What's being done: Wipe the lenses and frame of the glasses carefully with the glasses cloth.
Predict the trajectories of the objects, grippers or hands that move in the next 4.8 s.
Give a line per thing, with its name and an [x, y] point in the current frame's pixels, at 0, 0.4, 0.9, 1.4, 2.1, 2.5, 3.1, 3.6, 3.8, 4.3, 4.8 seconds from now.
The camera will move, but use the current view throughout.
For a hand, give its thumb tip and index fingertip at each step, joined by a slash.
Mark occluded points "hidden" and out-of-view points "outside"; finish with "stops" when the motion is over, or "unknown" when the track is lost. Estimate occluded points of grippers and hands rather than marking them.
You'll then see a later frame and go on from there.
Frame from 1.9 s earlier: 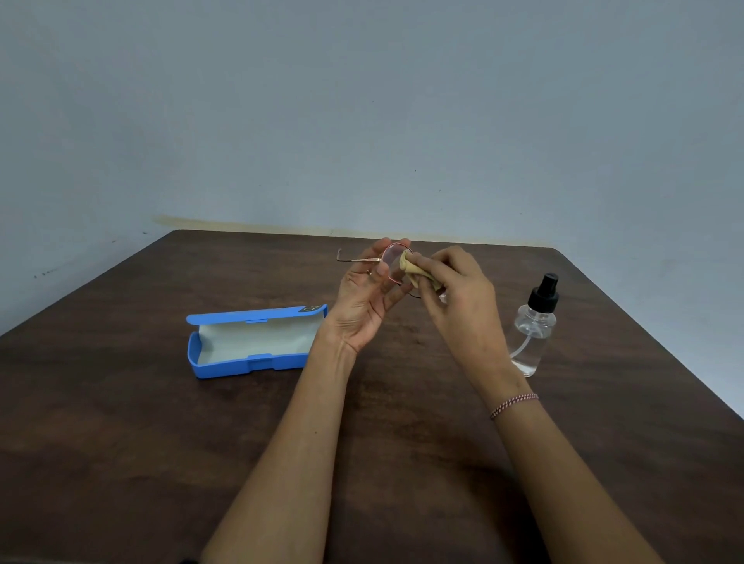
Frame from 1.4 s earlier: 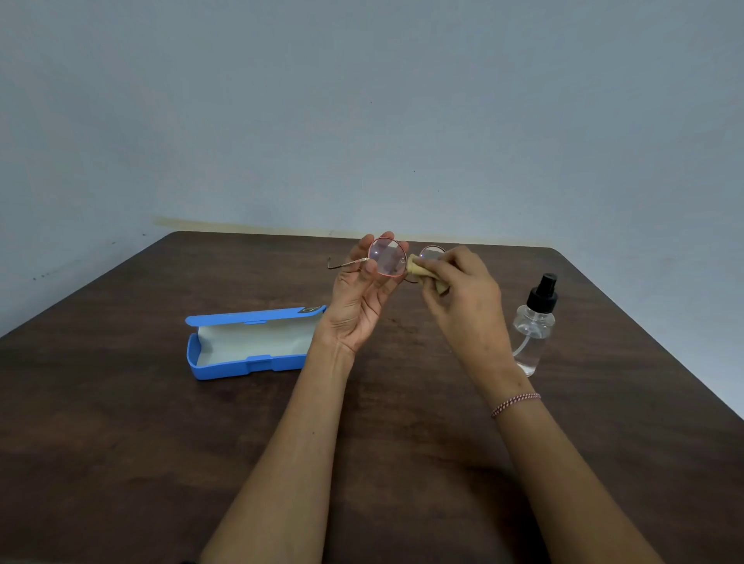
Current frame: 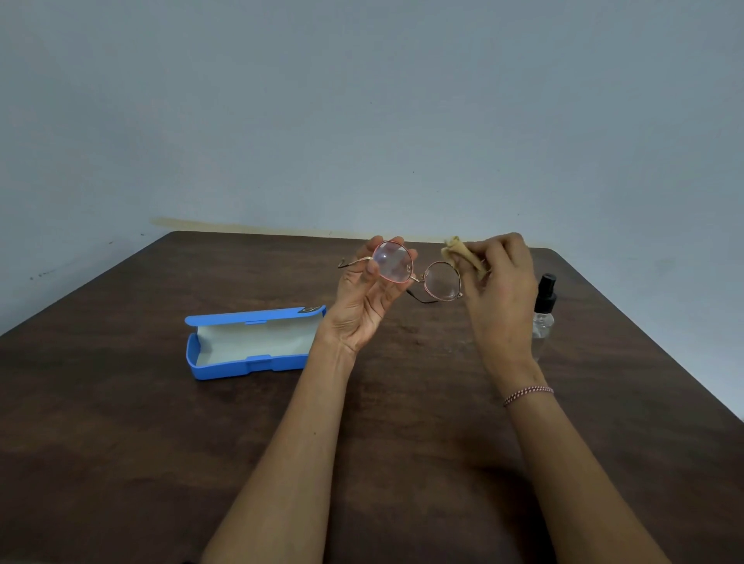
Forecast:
round pink-rimmed glasses: [417, 276] [408, 270] [417, 267] [407, 262] [399, 263] [398, 264] [384, 258] [389, 253] [387, 254] [399, 259] [394, 254]
yellow glasses cloth: [460, 251] [446, 252] [455, 255] [447, 258] [437, 260] [432, 264] [400, 288] [406, 277] [406, 268] [424, 257] [413, 266]
left hand: [388, 259]/[395, 239] [377, 259]/[382, 233] [377, 252]/[408, 244] [419, 271]/[433, 261] [414, 266]/[428, 253] [414, 269]/[426, 256] [391, 260]/[405, 245] [402, 263]/[418, 253] [400, 259]/[413, 244] [406, 260]/[418, 242] [405, 257]/[420, 241]
right hand: [457, 253]/[466, 253] [447, 258]/[444, 245] [456, 253]/[453, 246] [446, 256]/[444, 249] [435, 270]/[436, 257] [431, 275]/[428, 257] [401, 301]/[398, 286] [412, 287]/[408, 267] [416, 278]/[408, 255] [437, 275]/[422, 246] [424, 279]/[414, 255]

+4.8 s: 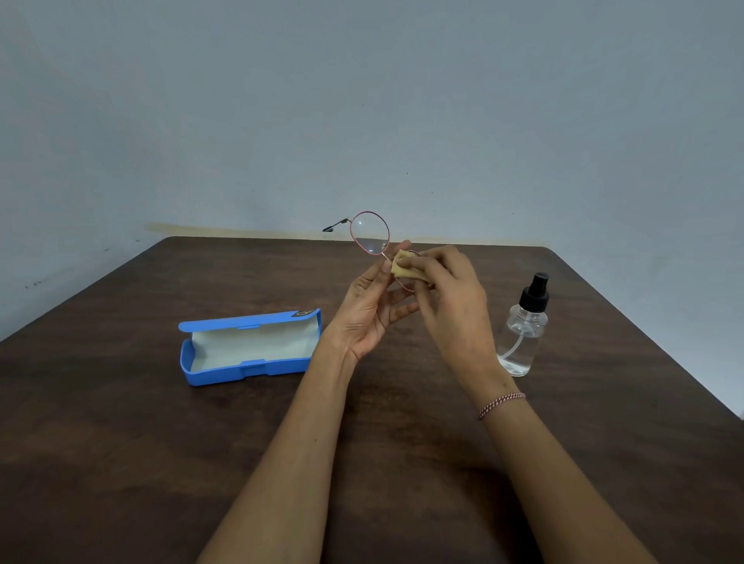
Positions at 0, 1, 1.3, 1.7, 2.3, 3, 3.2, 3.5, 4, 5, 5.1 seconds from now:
round pink-rimmed glasses: [386, 256] [382, 259] [369, 255] [376, 257] [382, 261] [376, 252] [379, 252] [373, 250] [385, 254] [393, 267] [396, 269]
left hand: [397, 259]/[412, 242] [395, 263]/[409, 243] [380, 254]/[393, 236] [390, 260]/[405, 242] [398, 267]/[411, 249] [385, 258]/[401, 239] [385, 258]/[401, 240] [382, 252]/[397, 234] [396, 264]/[413, 246] [407, 285]/[418, 265] [409, 287]/[422, 266]
right hand: [417, 280]/[406, 256] [410, 281]/[402, 256] [412, 289]/[404, 270] [407, 286]/[395, 264] [414, 282]/[401, 258] [419, 273]/[414, 251] [403, 283]/[394, 258] [407, 288]/[401, 268] [414, 277]/[400, 250] [434, 277]/[408, 260] [444, 276]/[416, 258]

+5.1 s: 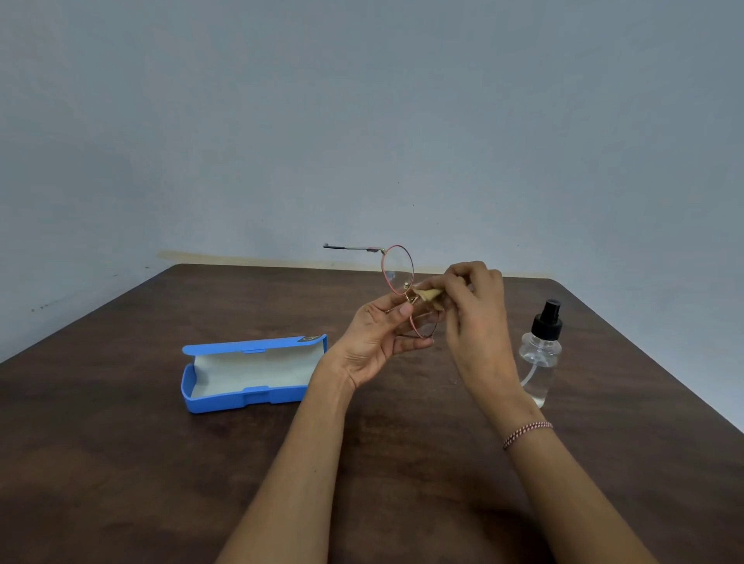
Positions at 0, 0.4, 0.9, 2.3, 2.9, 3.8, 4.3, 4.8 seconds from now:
round pink-rimmed glasses: [406, 293] [405, 294] [396, 288] [391, 276] [387, 273] [389, 278] [396, 284] [398, 282]
left hand: [420, 310]/[431, 291] [421, 309]/[429, 284] [412, 297]/[419, 275] [406, 283]/[410, 272] [390, 279]/[400, 268] [393, 282]/[405, 270] [400, 289]/[414, 276] [402, 286]/[415, 273]
right hand: [453, 302]/[425, 282] [454, 300]/[430, 282] [431, 302]/[417, 278] [417, 301]/[416, 283] [425, 302]/[420, 287] [437, 296]/[431, 279] [438, 292]/[434, 276] [440, 290]/[443, 271]

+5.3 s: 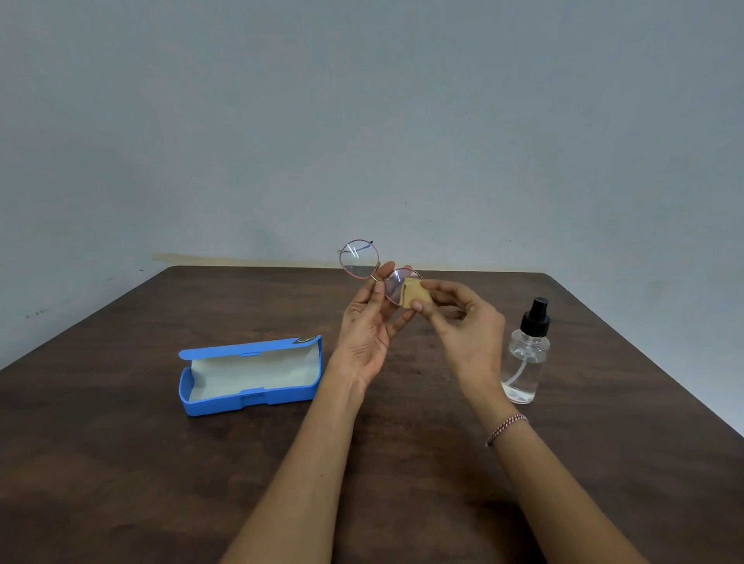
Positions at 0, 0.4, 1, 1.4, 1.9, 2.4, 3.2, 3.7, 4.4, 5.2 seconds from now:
round pink-rimmed glasses: [379, 279] [390, 285] [389, 298] [379, 294] [374, 310] [376, 319] [375, 312] [386, 317] [384, 316] [372, 311]
yellow glasses cloth: [415, 293] [426, 295] [422, 306] [423, 298] [446, 304] [446, 341] [438, 341] [448, 325] [439, 314] [421, 300]
left hand: [383, 281]/[393, 264] [396, 289]/[411, 276] [405, 290]/[417, 298] [399, 293]/[405, 293] [404, 315]/[399, 306] [402, 325]/[396, 309] [402, 318]/[397, 303] [412, 326]/[410, 310] [412, 325]/[411, 310] [397, 316]/[400, 302]
right hand: [411, 299]/[421, 281] [422, 300]/[432, 273] [428, 314]/[420, 292] [421, 305]/[424, 281] [446, 310]/[440, 302] [467, 323]/[435, 331] [450, 359]/[432, 335] [445, 319]/[438, 319] [440, 312]/[442, 311] [425, 309]/[426, 297]

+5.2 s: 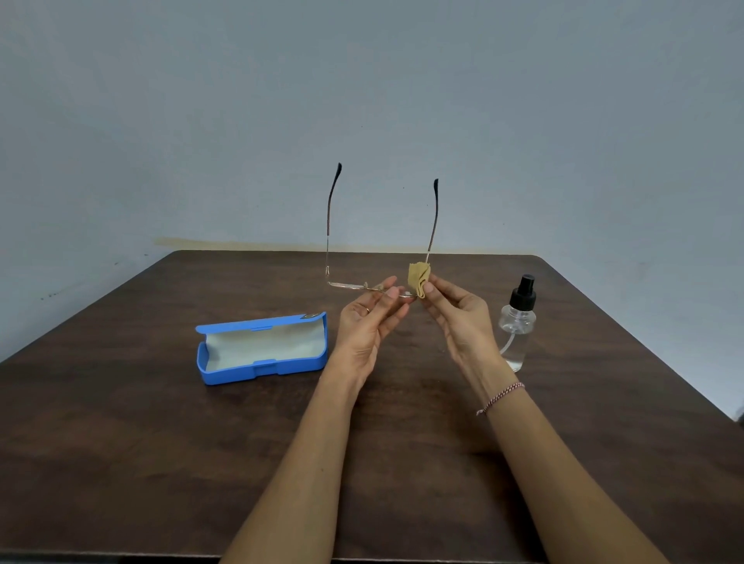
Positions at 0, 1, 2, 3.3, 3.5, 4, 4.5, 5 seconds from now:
round pink-rimmed glasses: [373, 288] [383, 289] [370, 277] [382, 286] [381, 285] [390, 292] [381, 285] [377, 285]
yellow glasses cloth: [418, 278] [435, 268] [454, 259] [450, 261] [443, 266] [486, 240] [453, 256] [423, 285]
right hand: [423, 286]/[423, 275] [431, 269]/[438, 263] [453, 259]/[458, 254] [442, 265]/[459, 248] [439, 270]/[460, 259] [481, 245]/[498, 227] [451, 260]/[457, 245] [418, 288]/[422, 276]

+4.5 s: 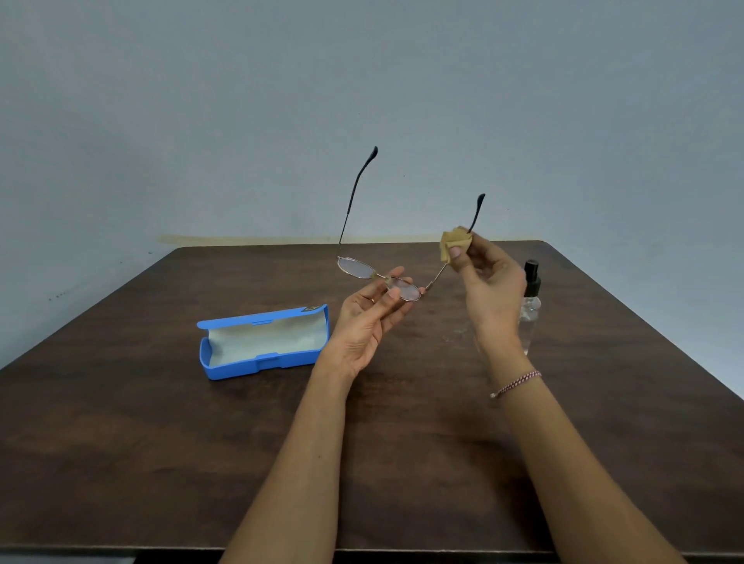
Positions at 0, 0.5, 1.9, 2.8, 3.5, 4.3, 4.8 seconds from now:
round pink-rimmed glasses: [381, 276] [377, 275] [407, 278] [414, 289] [404, 296] [412, 296] [425, 298]
yellow glasses cloth: [455, 243] [424, 274] [455, 261] [385, 255] [372, 271] [386, 247] [408, 219]
left hand: [399, 289]/[405, 272] [399, 288]/[401, 272] [385, 281]/[386, 269] [409, 293]/[402, 276] [401, 298]/[398, 288] [412, 300]/[402, 284] [420, 308]/[410, 287]
right hand: [452, 247]/[458, 232] [419, 277]/[423, 265] [458, 263]/[462, 255] [392, 257]/[390, 249] [373, 273]/[375, 257] [386, 252]/[392, 233] [409, 227]/[416, 207]

